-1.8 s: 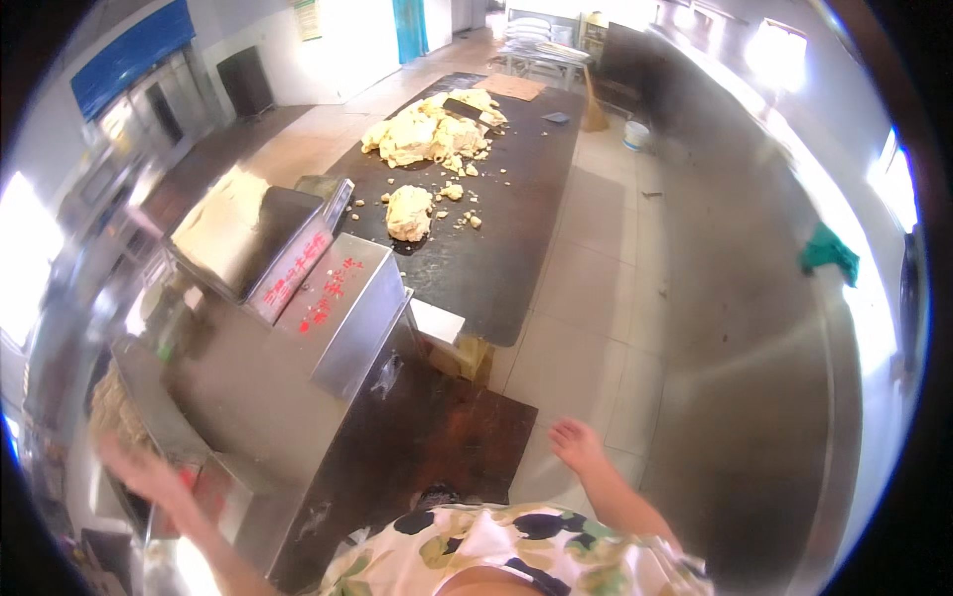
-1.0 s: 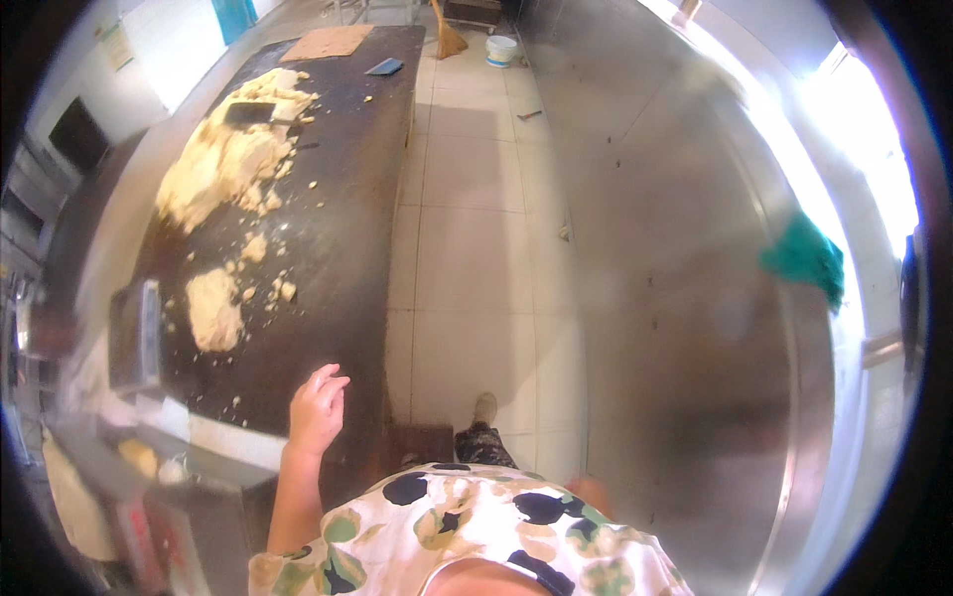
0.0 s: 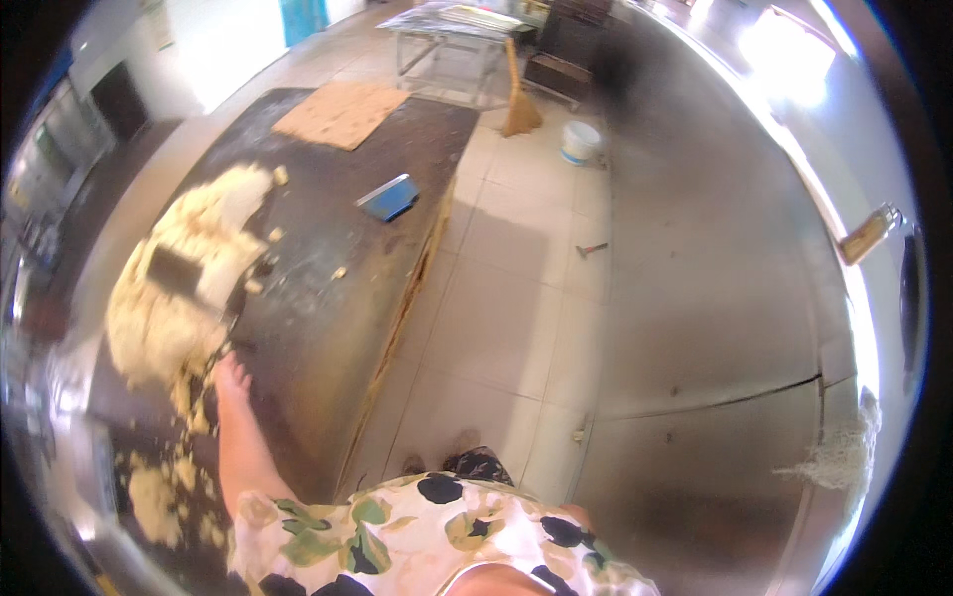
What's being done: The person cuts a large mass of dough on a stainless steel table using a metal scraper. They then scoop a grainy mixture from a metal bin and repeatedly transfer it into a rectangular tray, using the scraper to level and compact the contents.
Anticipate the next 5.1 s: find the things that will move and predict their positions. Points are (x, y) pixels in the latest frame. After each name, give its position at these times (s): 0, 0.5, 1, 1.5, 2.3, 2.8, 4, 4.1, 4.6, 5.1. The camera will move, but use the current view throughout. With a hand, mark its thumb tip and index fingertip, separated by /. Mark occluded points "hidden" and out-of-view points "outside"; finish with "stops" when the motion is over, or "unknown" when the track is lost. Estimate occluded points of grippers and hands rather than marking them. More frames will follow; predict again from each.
metal cleaver: (182, 277) (175, 259) (247, 153) (326, 137) (351, 133) (353, 103) (336, 88) (329, 77) (293, 79) (265, 77)
stained cardboard sheet: (341, 113) (341, 113) (341, 113) (341, 113) (333, 96) (305, 46) (432, 3) outside hidden hidden
left hand: (228, 354)/(228, 355) (245, 205)/(250, 212) (331, 90)/(337, 91) (393, 80)/(398, 81) (394, 80)/(397, 82) (388, 62)/(391, 62) (337, 63)/(339, 62) (326, 55)/(328, 53) (291, 53)/(293, 53) (258, 49)/(260, 48)
right hand: (552, 514)/(553, 512) (624, 284)/(620, 289) (563, 156)/(563, 163) (516, 76)/(517, 78) (382, 34)/(384, 36) outside (418, 5)/(417, 8) (398, 10)/(398, 12) (297, 27)/(299, 28) (221, 59)/(221, 63)

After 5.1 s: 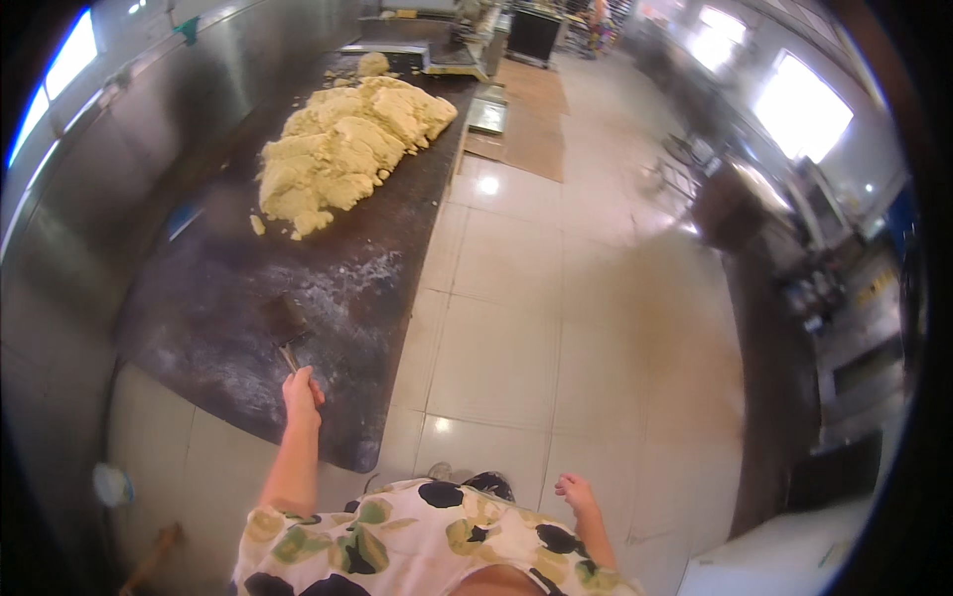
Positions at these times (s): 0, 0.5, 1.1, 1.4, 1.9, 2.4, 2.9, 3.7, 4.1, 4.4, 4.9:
metal cleaver: (283, 325) (396, 172) (451, 61) (432, 37) (427, 14) hidden hidden (415, 47) (400, 43) (387, 64) (410, 54)
left hand: (303, 367)/(303, 376) (407, 212)/(410, 222) (456, 76)/(463, 81) (428, 27)/(428, 32) (433, 12)/(428, 10) outside/(440, 2) (388, 22)/(394, 29) (439, 32)/(442, 38) (403, 12)/(407, 19) (388, 31)/(393, 34) (442, 44)/(443, 48)
right hand: (560, 480)/(559, 478) (581, 248)/(580, 247) (443, 84)/(436, 76) (429, 40)/(427, 38) (421, 29)/(417, 26) (422, 22)/(418, 19) (380, 65)/(375, 65) (419, 62)/(418, 60) (396, 46)/(392, 46) (384, 65)/(380, 66) (416, 66)/(418, 63)

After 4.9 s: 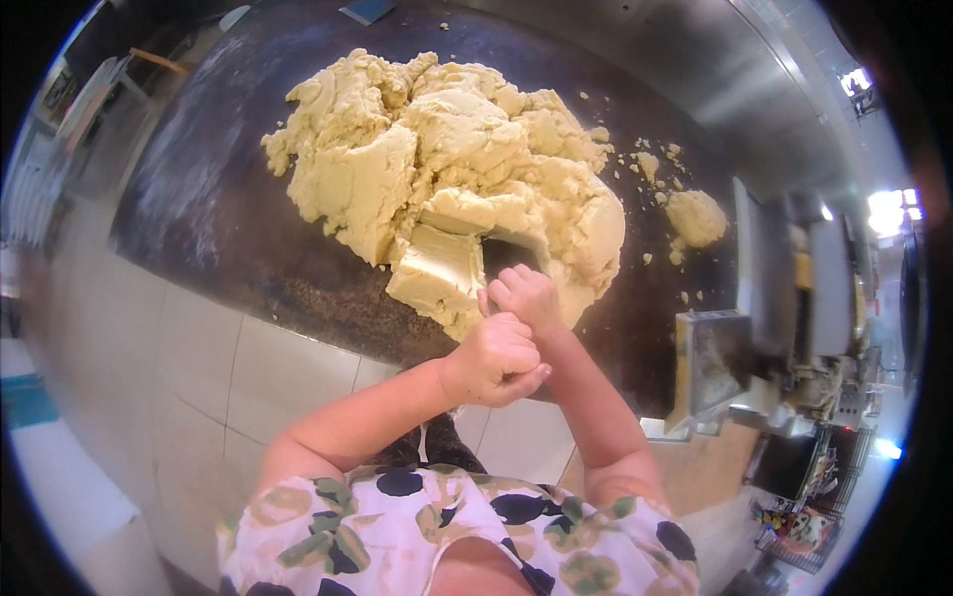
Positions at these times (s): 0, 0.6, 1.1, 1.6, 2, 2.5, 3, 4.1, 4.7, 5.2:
metal cleaver: (508, 264) (596, 292) (544, 241) (573, 327) (539, 333) (521, 344) (510, 340) (456, 329) (774, 318) (768, 357)
wedge-shaped dough chunk: (439, 280) (476, 278) (462, 272) (465, 296) (460, 299) (430, 307) (403, 303) (377, 331) (531, 273) (648, 167)
left hand: (540, 372)/(516, 375) (503, 280)/(498, 236) (499, 258)/(496, 226) (485, 300)/(492, 253) (487, 292)/(493, 248) (440, 342)/(448, 284) (356, 315)/(410, 307) (346, 324)/(384, 301) (629, 277)/(635, 243) (695, 189)/(680, 185)
right hand: (491, 293)/(503, 300) (622, 267)/(617, 267) (550, 219)/(547, 226) (594, 323)/(593, 320) (559, 308)/(555, 315) (537, 323)/(535, 325) (542, 314)/(536, 314) (461, 357)/(461, 349) (767, 371)/(778, 360) (785, 365)/(781, 360)

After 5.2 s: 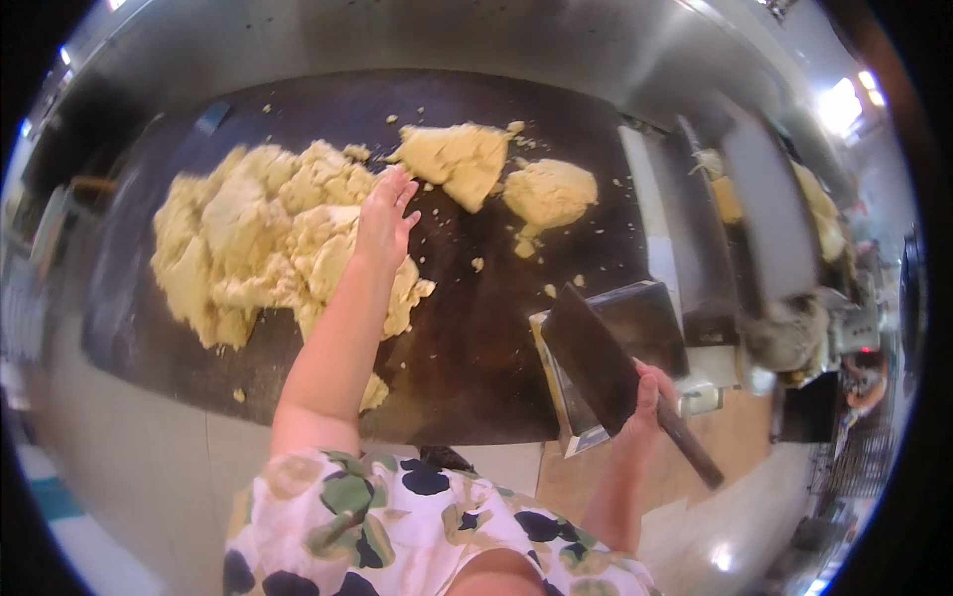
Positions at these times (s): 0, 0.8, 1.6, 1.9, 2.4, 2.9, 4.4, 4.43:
metal cleaver: (603, 370) (247, 329) (251, 348) (292, 347) (301, 324) (421, 374) (591, 268) (584, 298)
oblong dough chunk: hidden (368, 332) (365, 333) (366, 339) (361, 343) (382, 369) (512, 183) (512, 183)
flat dough scrap: hidden hidden hidden hidden hidden (289, 336) (410, 338) (412, 339)
left hand: (372, 175)/(388, 174) (300, 405)/(273, 374) (306, 402)/(280, 370) (298, 382)/(280, 353) (304, 369)/(288, 339) (292, 375)/(290, 350) (432, 341)/(425, 305) (423, 365)/(418, 329)
right hand: (646, 378)/(641, 368) (244, 328)/(248, 323) (259, 353)/(260, 348) (296, 337)/(300, 335) (301, 325)/(306, 324) (440, 362)/(439, 361) (627, 271)/(622, 267) (617, 287)/(612, 282)

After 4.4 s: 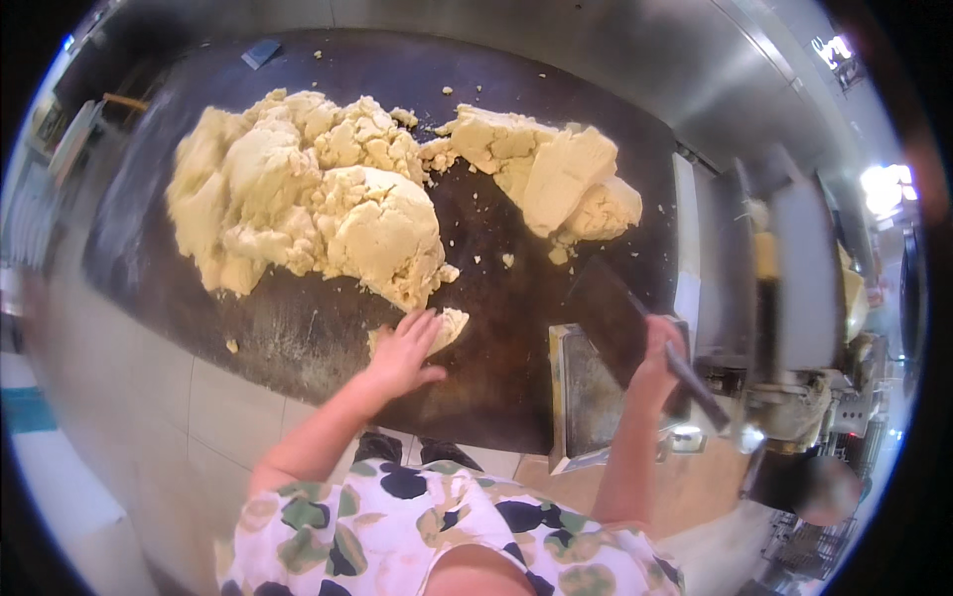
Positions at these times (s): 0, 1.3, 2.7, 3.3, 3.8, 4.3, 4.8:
metal cleaver: (622, 328) (475, 322) (169, 196) (186, 187) (208, 193) (193, 217) (265, 118)
large dough slab: hidden hidden (209, 241) (176, 228) (175, 227) (163, 236) (181, 237)
left hand: (437, 359)/(440, 320) (212, 349)/(207, 343) (142, 226)/(143, 210) (127, 205)/(134, 191) (132, 206)/(145, 180) (122, 240)/(130, 209) (144, 205)/(161, 202)
right hand: (658, 325)/(654, 318) (416, 336)/(420, 330) (119, 219)/(114, 213) (97, 178)/(101, 177) (137, 175)/(136, 173) (121, 236)/(117, 232) (153, 157)/(149, 145)

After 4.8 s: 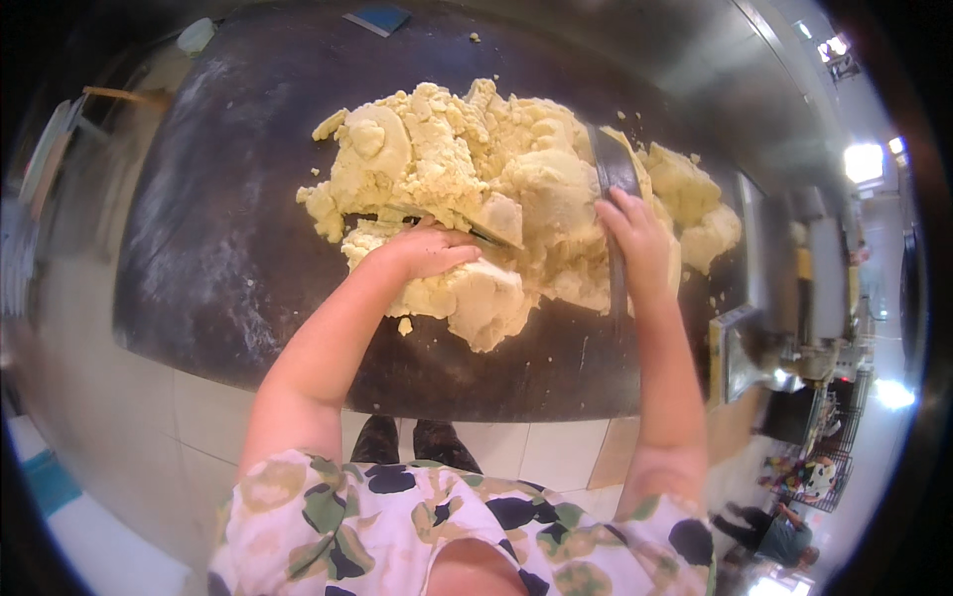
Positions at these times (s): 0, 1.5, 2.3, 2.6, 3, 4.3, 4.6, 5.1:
metal cleaver: (615, 176) (626, 211) (626, 211) (626, 211) (626, 211) hidden hidden hidden
large dough slab: (444, 283) (538, 258) (691, 208) (691, 208) (691, 208) hidden hidden hidden
small elongated dough piece: hidden hidden (399, 304) (384, 301) (305, 364) (7, 305) hidden hidden
left hand: (477, 259)/(467, 248) (475, 152)/(507, 125) (389, 425)/(393, 413) (367, 425)/(367, 423) (234, 447)/(231, 442) unknown
right hand: (616, 227)/(606, 205) (682, 272)/(649, 243) (441, 357)/(443, 326) (367, 326)/(391, 276) (300, 359)/(310, 325) (13, 289)/(12, 286) (17, 237)/(16, 231) unknown

